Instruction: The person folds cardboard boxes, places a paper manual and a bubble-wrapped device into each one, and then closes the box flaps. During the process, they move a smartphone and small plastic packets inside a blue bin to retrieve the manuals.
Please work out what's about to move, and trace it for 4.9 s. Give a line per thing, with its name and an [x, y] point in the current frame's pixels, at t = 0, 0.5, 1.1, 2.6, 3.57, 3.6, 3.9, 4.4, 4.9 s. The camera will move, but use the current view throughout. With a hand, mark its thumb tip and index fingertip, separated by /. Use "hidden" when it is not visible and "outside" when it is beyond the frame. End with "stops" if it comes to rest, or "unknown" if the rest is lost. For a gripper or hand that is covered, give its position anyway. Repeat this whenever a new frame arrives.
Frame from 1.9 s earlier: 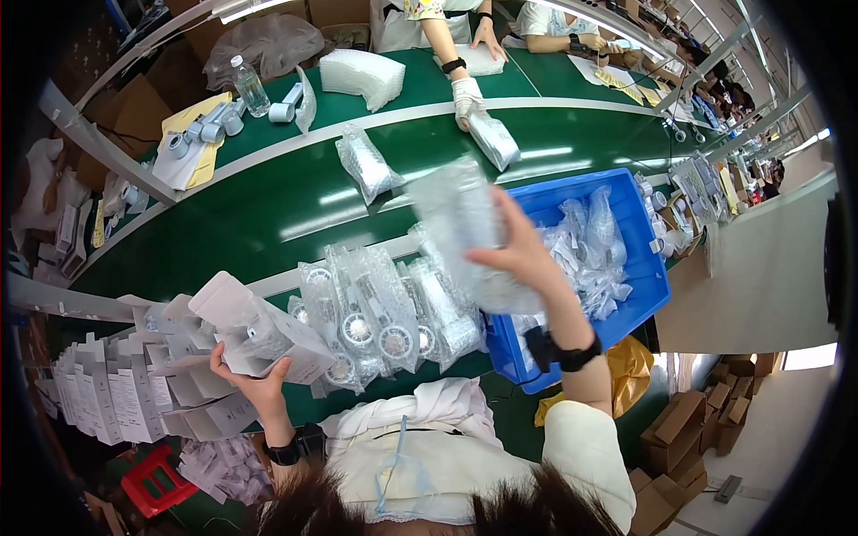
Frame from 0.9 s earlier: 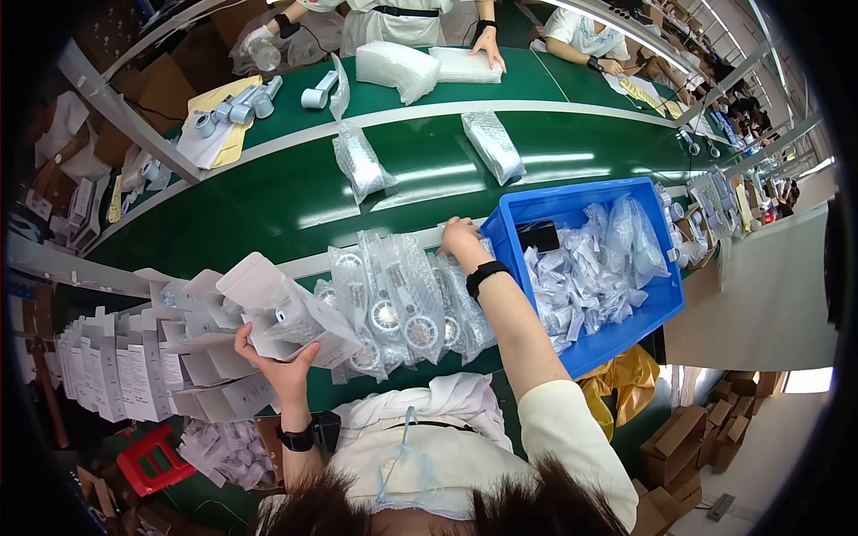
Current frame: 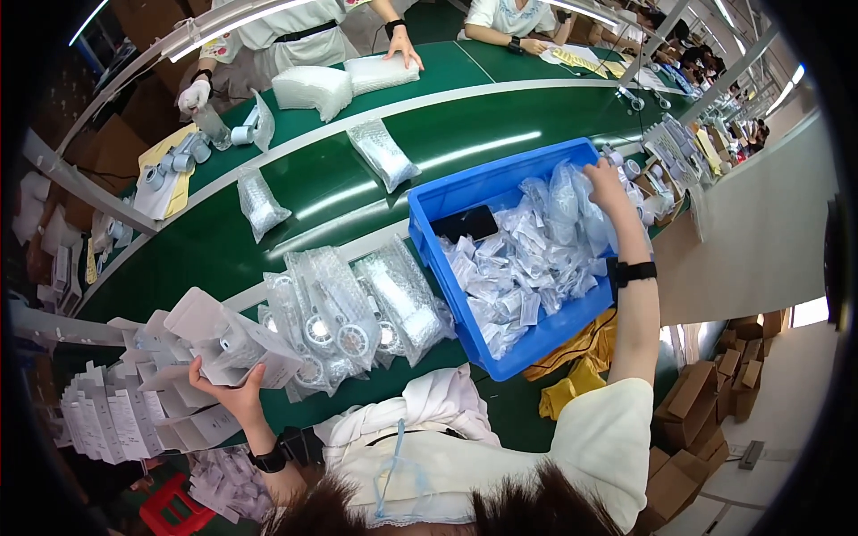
clear bubble-wrap bag: [571, 198] [565, 221] hidden hidden hidden hidden hidden hidden hidden
white carton with fan inside: [231, 344] [200, 369] [225, 379] [211, 408] [177, 294] [177, 294] [180, 308] [182, 329] [182, 329]
white carton with fan inside: hidden hidden [181, 348] [181, 348] [168, 353] [164, 354] [172, 359] [159, 348] [159, 348]
bubble-wrapped handheld fan: [261, 204] [261, 204] [261, 204] [261, 204] [261, 204] [261, 204] [261, 204] [261, 204] [135, 270]
bubble-wrapped handheld fan: [382, 154] [382, 154] [382, 154] [382, 154] [382, 154] [382, 154] [382, 154] [227, 223] [230, 234]
small plastic packet: hidden [518, 213] [514, 184] [250, 390] hidden hidden hidden hidden hidden
left hand: [256, 364]/[196, 355] [238, 384]/[182, 387] [279, 385]/[233, 381] [238, 395]/[232, 388] [152, 351]/[154, 340] [148, 353]/[151, 342] [153, 357]/[157, 348] [133, 291]/[136, 278] [164, 305]/[157, 300]
right hand: [594, 192]/[586, 174] [514, 236]/[513, 223] [532, 197]/[532, 189] [274, 396]/[243, 364] [219, 311]/[203, 270] [217, 311]/[201, 271] [224, 324]/[206, 285] [230, 241]/[216, 221] [249, 265]/[235, 254]

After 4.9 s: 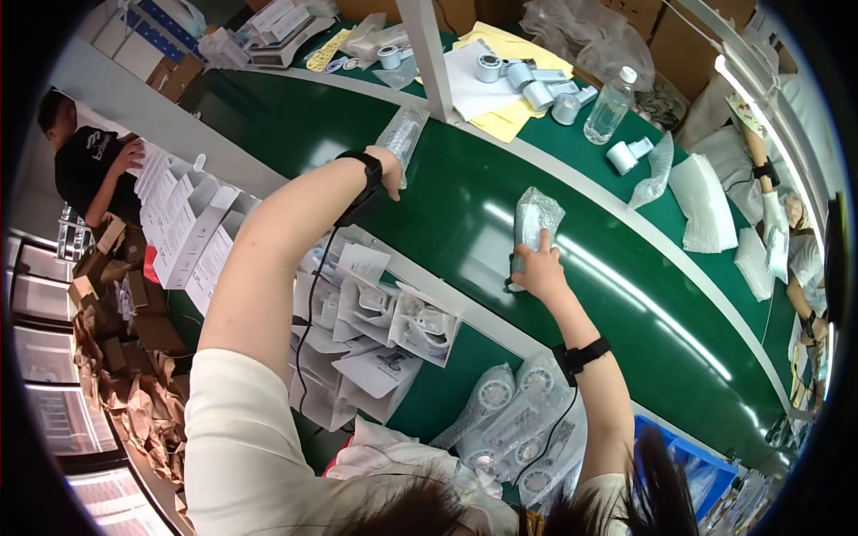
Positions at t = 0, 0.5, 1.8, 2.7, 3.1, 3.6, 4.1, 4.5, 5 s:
bubble-wrapped handheld fan: [399, 137] [376, 137] [152, 245] [354, 126] [306, 107] [108, 318] [472, 425] [485, 366] [494, 364]
bubble-wrapped handheld fan: [535, 234] [512, 227] [541, 500] outside outside [591, 482] [587, 466] [585, 447] hidden
bubble-wrapped handheld fan: hidden [688, 368] [688, 368] [688, 368] [688, 368] [688, 368] [688, 368] [619, 310] [615, 309]
left hand: [394, 201]/[387, 180] [374, 191]/[381, 175] [62, 192]/[68, 186] [360, 141]/[364, 122] [299, 80]/[311, 88] [100, 349]/[101, 314] [431, 496]/[453, 474] [450, 414]/[468, 394] [464, 418]/[483, 392]
right hand: [519, 281]/[516, 253] [507, 273]/[500, 247] outside/[581, 501] outside outside [573, 494]/[589, 473] [553, 469]/[580, 435] [606, 365]/[634, 336] [616, 300]/[640, 265]

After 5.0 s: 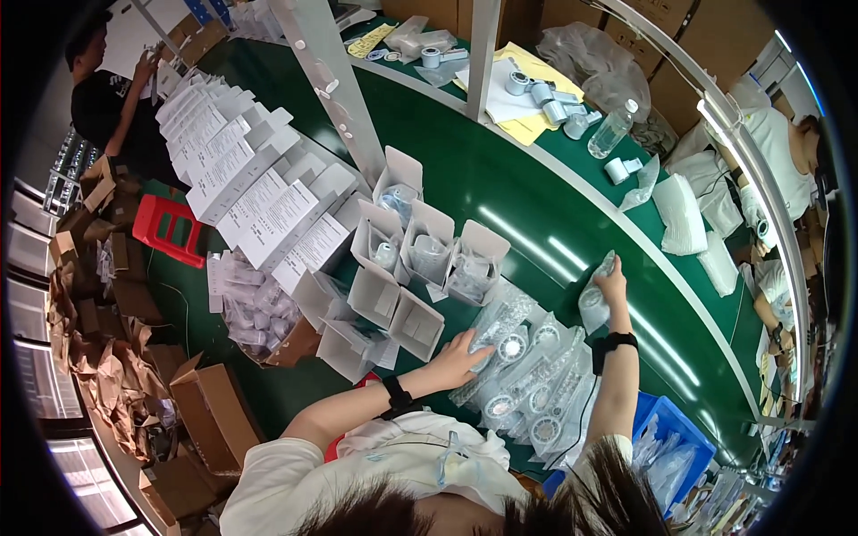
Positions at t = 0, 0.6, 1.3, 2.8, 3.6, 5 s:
white carton with fan inside: [473, 265] [473, 265] [514, 223] [369, 78] stops
white carton with fan inside: [428, 247] [428, 247] [428, 254] [467, 278] [468, 270] [469, 270]
bubble-wrapped handheld fan: [598, 295] [588, 415] hidden [592, 415] stops
small plastic packet: hidden hidden hidden [636, 427] [641, 431] [487, 282]
left hand: [474, 376]/[493, 349] [467, 385]/[490, 367] [420, 224]/[437, 212] [426, 257]/[437, 229] [445, 268]/[448, 258] [452, 270]/[451, 266]
right hand: [601, 283]/[622, 255] [565, 412]/[595, 370] [521, 245]/[557, 197] [621, 436]/[634, 422] [640, 441]/[643, 444] [466, 310]/[463, 296]

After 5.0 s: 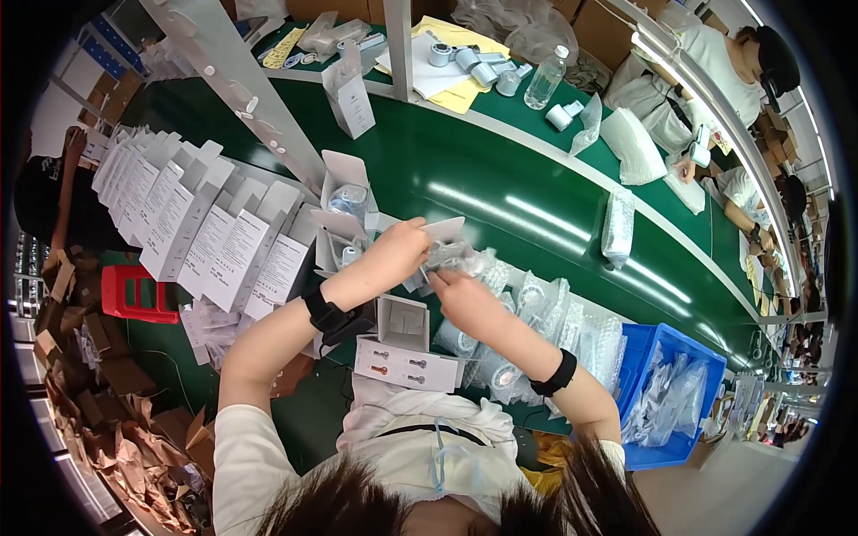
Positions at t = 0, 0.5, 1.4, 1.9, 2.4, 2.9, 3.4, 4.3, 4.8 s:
white carton with fan inside: [440, 255] [448, 263] [414, 114] stops
white carton with fan inside: [347, 192] [347, 192] [347, 192] [428, 179] [542, 206] stops
white carton with fan inside: [342, 247] [342, 247] [342, 253] [348, 254] [346, 237] [354, 221] [460, 282] [554, 367] [578, 383]
bubble-wrapped handheld fan: [617, 229] [617, 229] [617, 229] [617, 229] [617, 229] [517, 170] [631, 287] [600, 372] [600, 372]
bubble-wrapped handheld fan: hidden hidden hidden hidden [686, 261] [686, 261] [686, 261] [635, 229] [649, 383]
left hand: [422, 258]/[420, 254] [429, 264]/[431, 258] [323, 238]/[326, 231] [334, 238]/[334, 210] [316, 214]/[313, 210] [301, 197]/[304, 191] [347, 241]/[366, 236] [504, 365]/[521, 352] [550, 358]/[556, 351]
right hand: [446, 295]/[439, 281] [457, 285]/[474, 225] [391, 183]/[401, 132] [451, 178]/[453, 178] [509, 205]/[525, 181] [477, 197]/[487, 175] [614, 354]/[614, 328] [605, 245]/[617, 232] [609, 422]/[622, 392]

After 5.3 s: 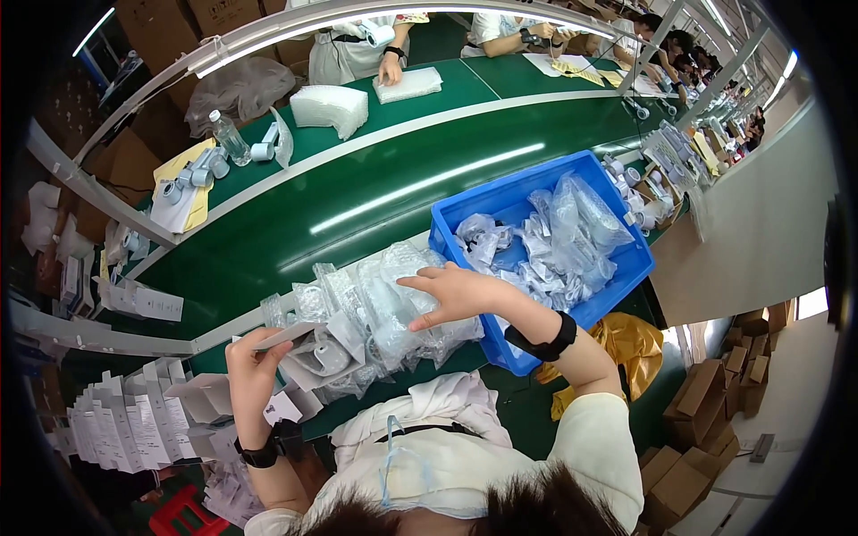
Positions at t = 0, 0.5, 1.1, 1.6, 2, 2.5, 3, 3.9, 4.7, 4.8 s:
white carton with fan inside: [319, 352] [323, 349] [309, 328] [273, 332] [266, 355] [257, 357] [242, 353] [244, 352] [172, 450] [134, 452]
bubble-wrapped handheld fan: [398, 306] [519, 245] [479, 293] [479, 293] [479, 293] [479, 293] [479, 293] [479, 293] [479, 293] hidden
small plastic packet: hidden hidden [534, 230] [545, 209] [532, 212] [315, 324] [297, 342] [304, 316] [319, 342] [309, 333]
left hand: [286, 345]/[282, 336] [284, 346]/[280, 338] [279, 331]/[257, 320] [321, 338]/[310, 324] [311, 330]/[305, 325] [302, 321]/[298, 316] [296, 319]/[292, 313] [293, 316]/[288, 310] [288, 358]/[282, 349] [254, 390]/[239, 374]
right hand: [418, 331]/[401, 281] [552, 269]/[537, 243] [530, 248]/[532, 247] [553, 227]/[551, 222] [541, 214]/[544, 203] [359, 326]/[340, 323] [330, 339]/[310, 347] [330, 354]/[326, 330] [352, 366]/[318, 300] [334, 366]/[302, 293]

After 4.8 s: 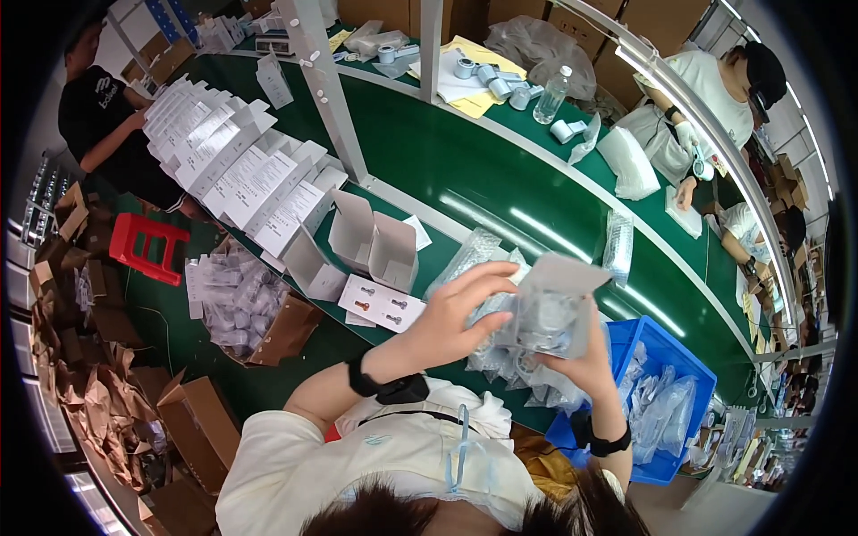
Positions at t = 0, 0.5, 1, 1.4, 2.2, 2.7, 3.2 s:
white carton with fan inside: [552, 311] [431, 114] [353, 102] stops
empty white carton: [353, 229] [353, 229] [353, 229] [389, 193] [392, 187] stops
empty white carton: [393, 252] [393, 252] [393, 252] [400, 242] [379, 231] stops
empty white carton: [314, 267] [314, 267] [317, 254] [340, 209] [331, 204] stops
empty white carton: [382, 304] [382, 304] [382, 304] [382, 304] [382, 304] [420, 324] [415, 310]
left hand: [500, 313]/[504, 290] [305, 290]/[274, 256] [321, 287]/[305, 249] [347, 235]/[329, 208] [341, 267]/[312, 233] [385, 344]/[409, 297] [384, 343]/[407, 290]
right hand: [541, 352]/[574, 286] [445, 143]/[481, 118] [459, 202]/[476, 194] [419, 263]/[428, 242] [432, 289]/[456, 263] [437, 363]/[461, 342] [486, 256]/[497, 231]

